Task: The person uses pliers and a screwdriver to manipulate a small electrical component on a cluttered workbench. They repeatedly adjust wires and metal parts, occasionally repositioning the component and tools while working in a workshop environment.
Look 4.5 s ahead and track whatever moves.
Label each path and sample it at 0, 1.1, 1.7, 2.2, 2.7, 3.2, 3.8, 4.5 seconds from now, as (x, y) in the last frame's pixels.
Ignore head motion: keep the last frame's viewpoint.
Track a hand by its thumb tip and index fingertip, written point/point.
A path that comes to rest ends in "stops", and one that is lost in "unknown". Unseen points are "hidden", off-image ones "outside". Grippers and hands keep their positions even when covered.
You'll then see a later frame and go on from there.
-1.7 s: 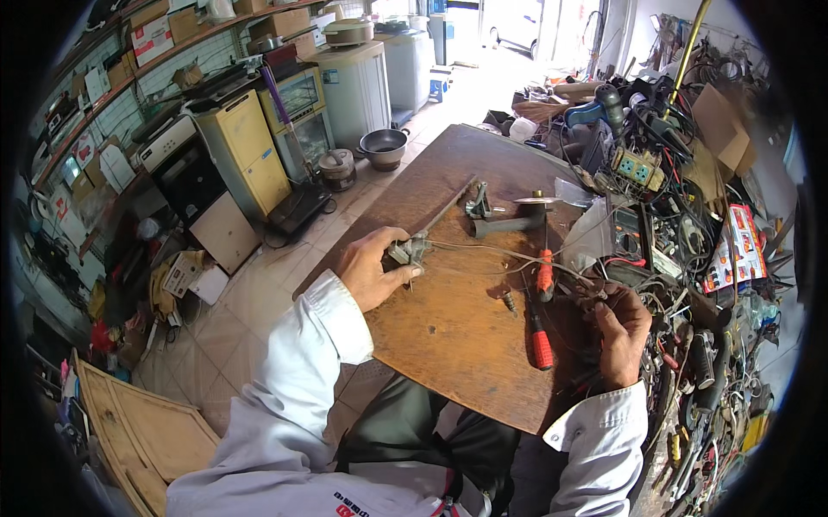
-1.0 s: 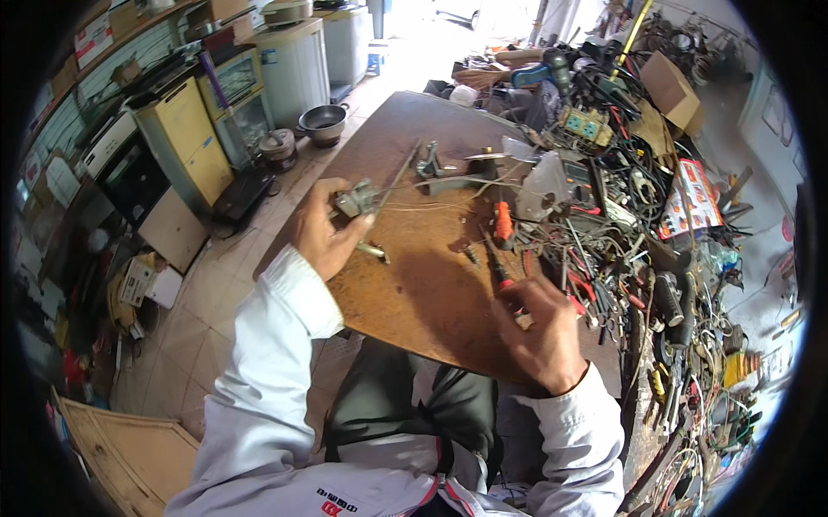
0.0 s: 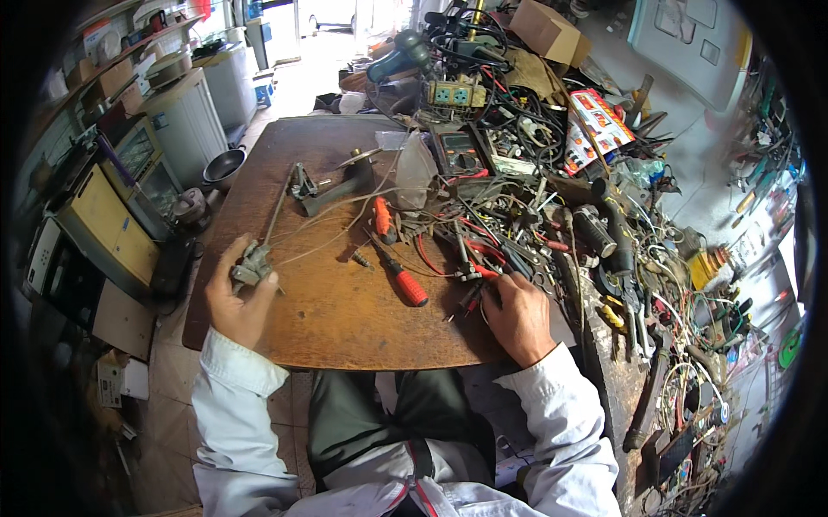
gray metal gas valve assembly with thin tubes: (252, 265) (231, 278) (227, 279) (257, 268) (260, 268) (260, 271) (274, 272) (281, 272)
left hand: (270, 277)/(248, 237) (234, 274)/(221, 252) (244, 280)/(230, 256) (280, 277)/(251, 246) (284, 278)/(253, 247) (281, 279)/(250, 253) (296, 287)/(256, 248) (292, 285)/(262, 246)
right hand: (485, 294)/(495, 290) (500, 280)/(508, 266) (521, 257)/(528, 245) (559, 241)/(560, 218) (518, 236)/(518, 229) (338, 284)/(350, 273) (302, 271)/(303, 276) (316, 277)/(319, 257)

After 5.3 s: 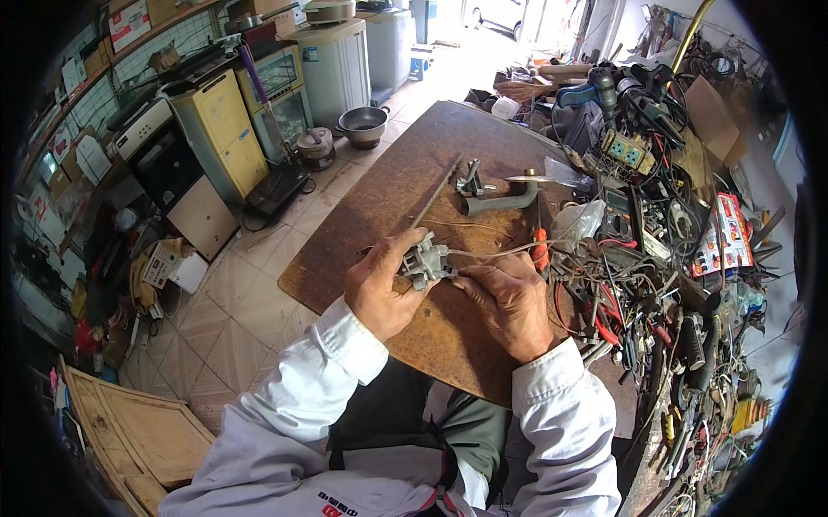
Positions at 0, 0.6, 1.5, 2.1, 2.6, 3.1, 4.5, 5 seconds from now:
gray metal gas valve assembly with thin tubes: (426, 261) (398, 247) (387, 246) (384, 247) (394, 243) (404, 248) (415, 253) (420, 256)
left hand: (431, 280)/(422, 229) (414, 265)/(397, 221) (408, 262)/(382, 216) (405, 262)/(377, 216) (408, 260)/(393, 214) (409, 265)/(404, 219) (415, 271)/(415, 224) (415, 270)/(416, 224)
right hand: (461, 286)/(468, 273) (481, 279)/(493, 260) (477, 284)/(519, 278) (476, 282)/(522, 280) (496, 284)/(546, 280) (496, 290)/(527, 285) (490, 303)/(465, 265) (483, 305)/(453, 270)

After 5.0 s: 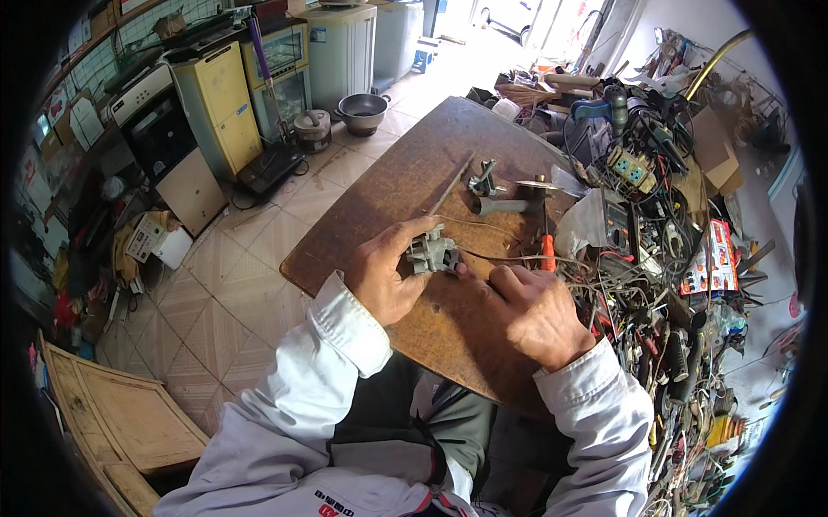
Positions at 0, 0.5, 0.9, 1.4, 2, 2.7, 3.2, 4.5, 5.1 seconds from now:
gray metal gas valve assembly with thin tubes: (432, 251) (428, 249) (425, 250) (426, 249) (419, 248) stops
right hand: (491, 305)/(467, 268) (527, 296)/(522, 277) (522, 297)/(526, 288) (521, 296)/(539, 284) (532, 302)/(553, 287) (563, 309)/(564, 280) (565, 312)/(554, 287) (572, 307)/(585, 304) (587, 314)/(599, 312)

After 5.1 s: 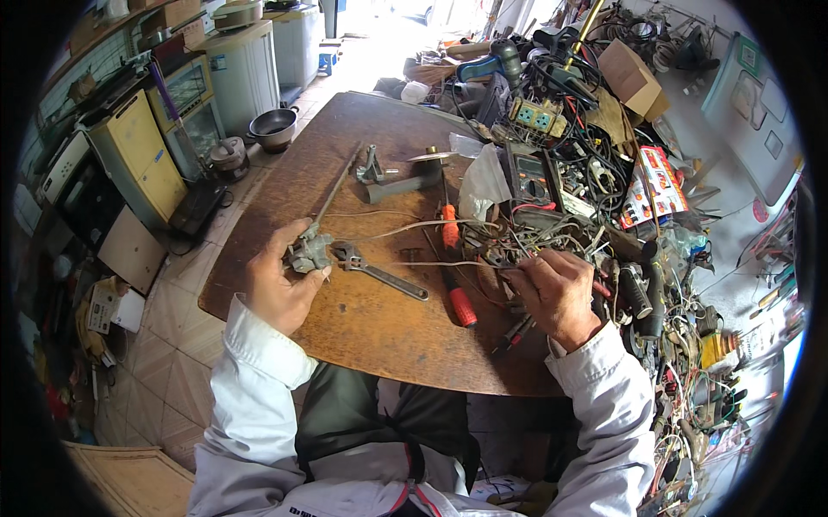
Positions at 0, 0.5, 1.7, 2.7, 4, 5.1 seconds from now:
gray metal gas valve assembly with thin tubes: (309, 252) (308, 252) (312, 251) (323, 251) (322, 249) (329, 254)
right hand: (510, 276)/(523, 271) (464, 282)/(473, 263) (479, 283)/(477, 272) (506, 283)/(501, 276) (576, 273)/(577, 275) (371, 280)/(369, 259)

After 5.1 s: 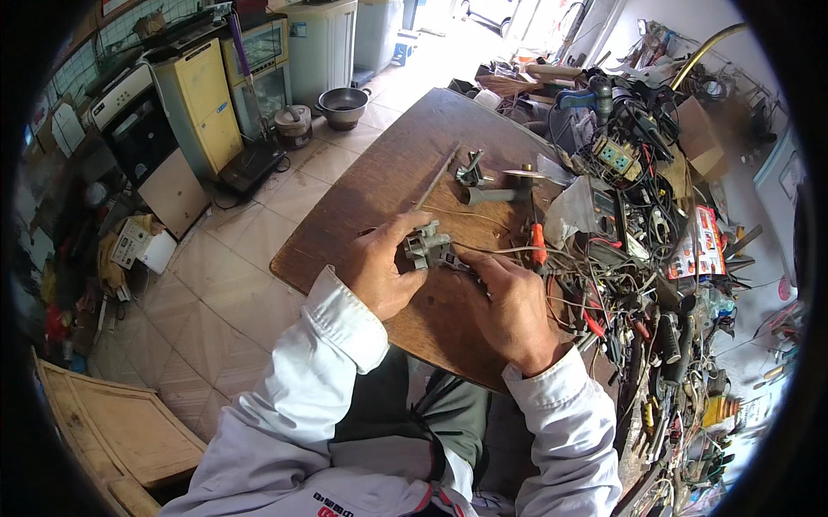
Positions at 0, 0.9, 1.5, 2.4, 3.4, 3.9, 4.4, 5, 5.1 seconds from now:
gray metal gas valve assembly with thin tubes: (426, 246) (426, 247) (426, 246) (426, 249) (415, 246) (418, 246) (418, 245) (411, 244) (408, 244)
right hand: (465, 279)/(466, 258) (472, 282)/(452, 260) (462, 278)/(471, 274) (467, 281)/(452, 264) (529, 301)/(529, 284) (467, 282)/(487, 276) (469, 282)/(485, 273) (557, 308)/(570, 295) (567, 308)/(579, 295)

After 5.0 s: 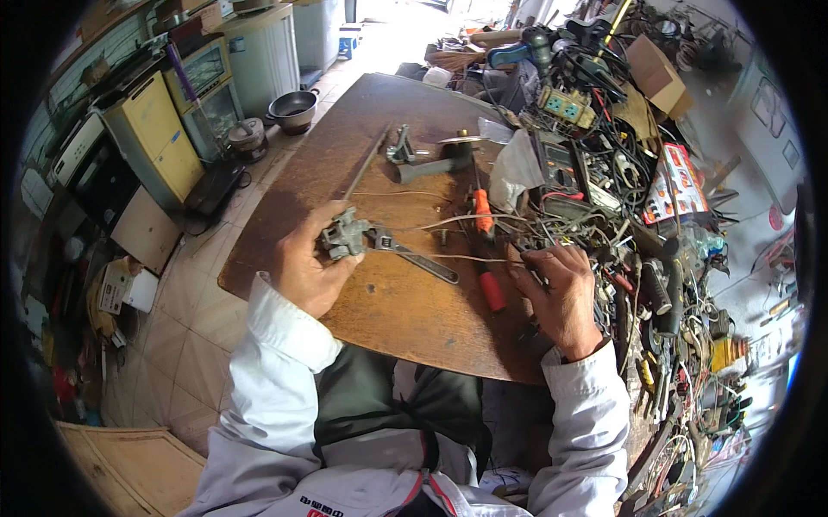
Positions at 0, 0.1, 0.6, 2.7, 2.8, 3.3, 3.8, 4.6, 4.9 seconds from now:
left hand: (355, 259)/(345, 206) (352, 258)/(343, 206) (349, 259)/(337, 201) (461, 263)/(455, 253) (461, 263)/(455, 253) (463, 271)/(458, 249) (496, 275)/(485, 259) (494, 271)/(477, 262) (490, 268)/(481, 257)
right hand: (516, 274)/(528, 258) (528, 273)/(539, 257) (493, 263)/(507, 247) (498, 279)/(499, 256) (498, 279)/(499, 257) (518, 271)/(530, 264) (518, 271)/(539, 263) (528, 266)/(547, 255) (532, 268)/(548, 259)

